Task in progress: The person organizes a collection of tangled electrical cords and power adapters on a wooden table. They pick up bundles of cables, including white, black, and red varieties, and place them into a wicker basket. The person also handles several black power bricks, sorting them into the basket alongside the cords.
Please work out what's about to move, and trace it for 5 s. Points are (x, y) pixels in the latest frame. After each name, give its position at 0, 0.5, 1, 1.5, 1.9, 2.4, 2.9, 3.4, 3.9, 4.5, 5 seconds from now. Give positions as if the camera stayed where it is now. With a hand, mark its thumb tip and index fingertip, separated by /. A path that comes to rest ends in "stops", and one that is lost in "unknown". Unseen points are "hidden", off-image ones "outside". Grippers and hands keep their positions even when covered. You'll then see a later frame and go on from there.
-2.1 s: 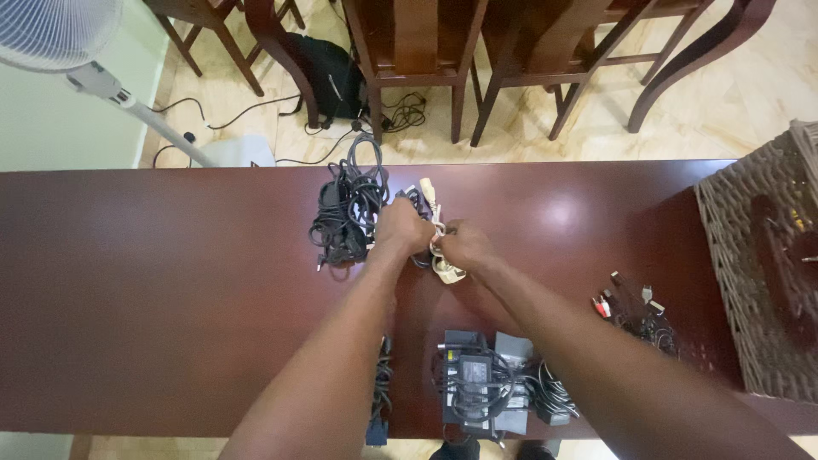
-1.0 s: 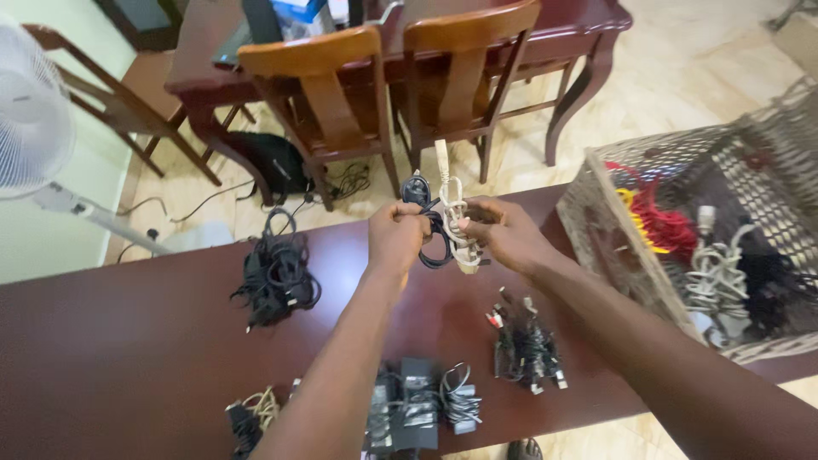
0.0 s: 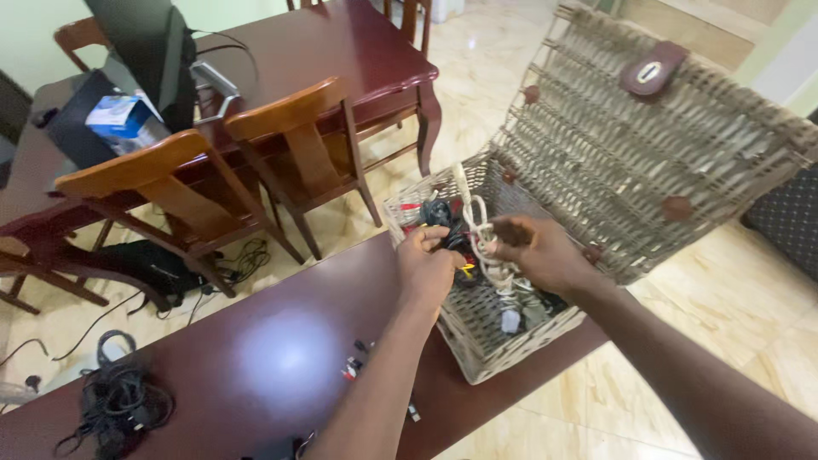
cream coiled cable: (483, 239) (502, 278) (498, 283) (494, 286) (496, 303) (496, 303) (496, 303) (496, 303) hidden hidden hidden
small black coiled cable: (444, 230) (476, 268) (477, 280) (481, 328) (481, 325) (481, 325) hidden hidden hidden hidden hidden
left hand: (461, 259)/(448, 229) (482, 287)/(473, 281) (487, 293)/(479, 299) (489, 288)/(483, 289) (484, 264)/(479, 258) (422, 239)/(424, 234) (290, 272)/(299, 261) (163, 325)/(176, 323) (102, 376)/(113, 375) (129, 390)/(110, 410) (139, 391)/(136, 407)
right hand: (489, 249)/(490, 231) (500, 301)/(508, 289) (503, 301)/(499, 295) (503, 299)/(497, 290) (494, 267)/(488, 256) (427, 241)/(419, 230) (296, 273)/(294, 260) (148, 341)/(155, 332) (119, 374)/(130, 359) (162, 388)/(177, 362) (160, 385)/(192, 353)

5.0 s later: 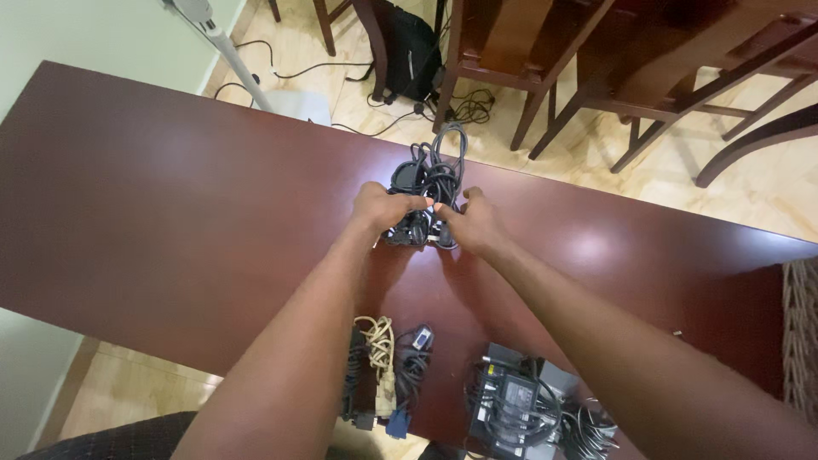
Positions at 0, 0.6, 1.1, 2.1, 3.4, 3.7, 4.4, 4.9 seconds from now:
large bundle of black power cords: (426, 199) (434, 218) (496, 208) outside outside outside outside outside
left hand: (425, 203)/(401, 209) (424, 219)/(412, 218) (474, 208)/(463, 204) outside outside outside outside outside
right hand: (435, 207)/(467, 194) (448, 221)/(449, 220) (502, 213)/(507, 205) outside outside outside outside outside

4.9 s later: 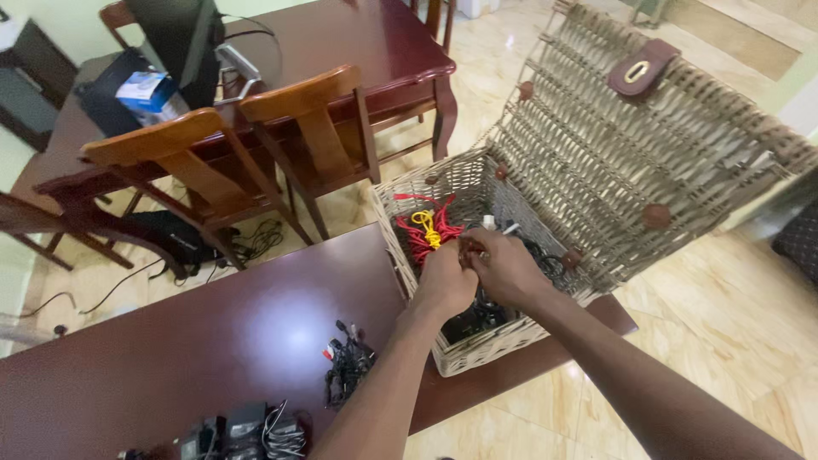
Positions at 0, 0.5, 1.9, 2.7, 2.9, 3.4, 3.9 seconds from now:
left hand: (467, 267)/(469, 249) (382, 258)/(387, 243) outside/(81, 458) outside outside outside outside
right hand: (471, 255)/(466, 235) (384, 254)/(378, 236) outside/(91, 451) outside/(196, 438) outside/(203, 453) outside/(194, 435) outside/(192, 435)

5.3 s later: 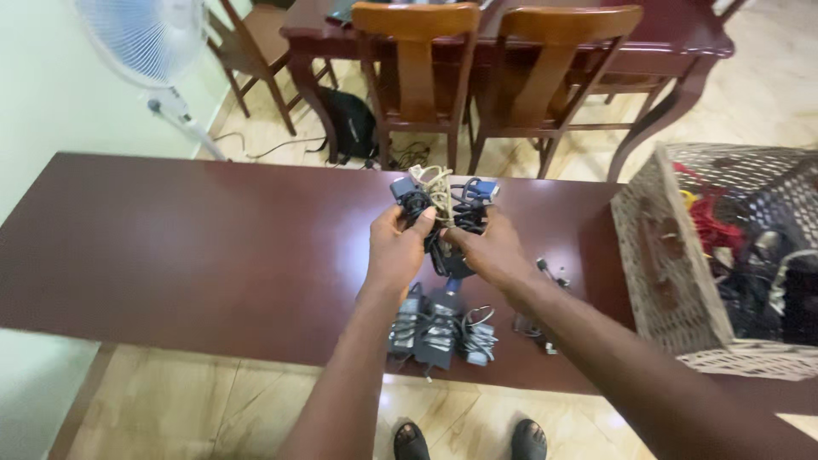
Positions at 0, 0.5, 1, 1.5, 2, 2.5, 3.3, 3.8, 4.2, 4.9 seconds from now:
bundle of black and beige cables with blue plugs: (442, 217) (641, 174) (781, 156) (710, 180) (678, 186) (684, 183) (683, 187) (701, 185) (700, 199) (700, 199)
left hand: (431, 211)/(433, 207) (625, 168)/(617, 168) (768, 161)/(754, 155) (708, 180)/(689, 180) (672, 187)/(653, 194) (680, 181)/(657, 187) (674, 202)/(660, 201) (696, 222)/(700, 178) (694, 236)/(706, 184) (721, 217)/(713, 185)
right hand: (446, 234)/(458, 219) (639, 199)/(638, 188) (772, 176)/(752, 176) (722, 188)/(706, 197) (675, 197)/(700, 198) (673, 209)/(679, 202) (693, 222)/(704, 200) (702, 230)/(720, 182) (709, 234)/(721, 184) (739, 201)/(738, 167)

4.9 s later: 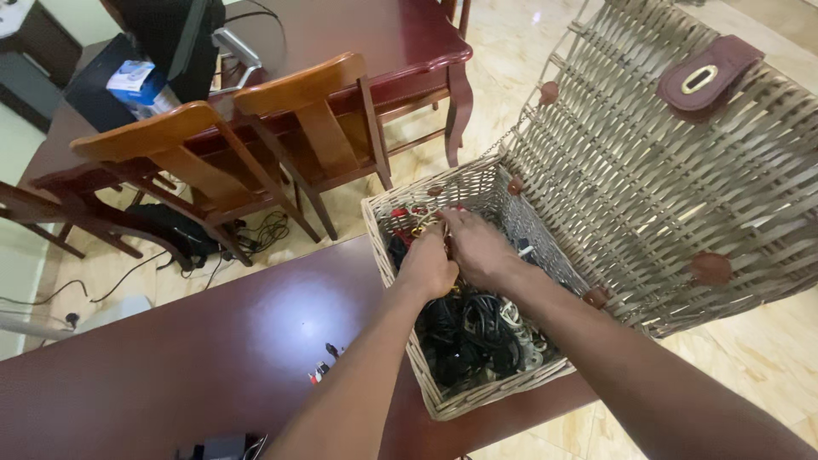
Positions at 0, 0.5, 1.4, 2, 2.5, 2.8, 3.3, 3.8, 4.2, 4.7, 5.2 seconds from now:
black power brick with yellow label: outside outside outside outside outside outside outside outside (226, 431) (373, 312) (449, 241)
left hand: (445, 266)/(437, 231) (422, 261)/(411, 222) (283, 346)/(292, 335) (240, 452)/(244, 429) outside outside outside outside outside/(209, 456) (320, 318)/(363, 314) (415, 223)/(449, 245)
right hand: (455, 245)/(445, 211) (421, 228)/(410, 210) (283, 342)/(280, 318) (235, 449)/(248, 415) outside outside outside (207, 417)/(229, 407) (250, 367)/(250, 378) (408, 263)/(398, 271) (496, 220)/(480, 211)

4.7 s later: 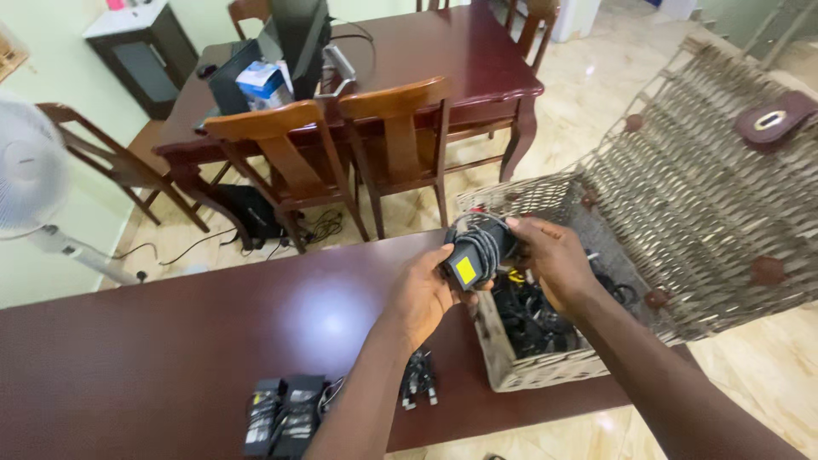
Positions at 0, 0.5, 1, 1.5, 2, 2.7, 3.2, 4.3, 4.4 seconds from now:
black power brick with yellow label: (479, 253) (541, 211) (549, 218) (516, 258) (508, 265) stops
left hand: (446, 246)/(475, 250) (523, 188)/(543, 212) (525, 194)/(528, 210) (507, 233)/(502, 240) (492, 247)/(492, 254) (493, 242)/(501, 246) (454, 243)/(471, 236) (299, 362)/(311, 351) (308, 371)/(319, 363)
right hand: (513, 219)/(499, 228) (581, 201)/(565, 195) (577, 225)/(567, 222) (515, 275)/(519, 265) (512, 280)/(517, 269) (525, 242)/(524, 233) (472, 230)/(466, 222) (318, 351)/(328, 339) (334, 369)/(349, 345)

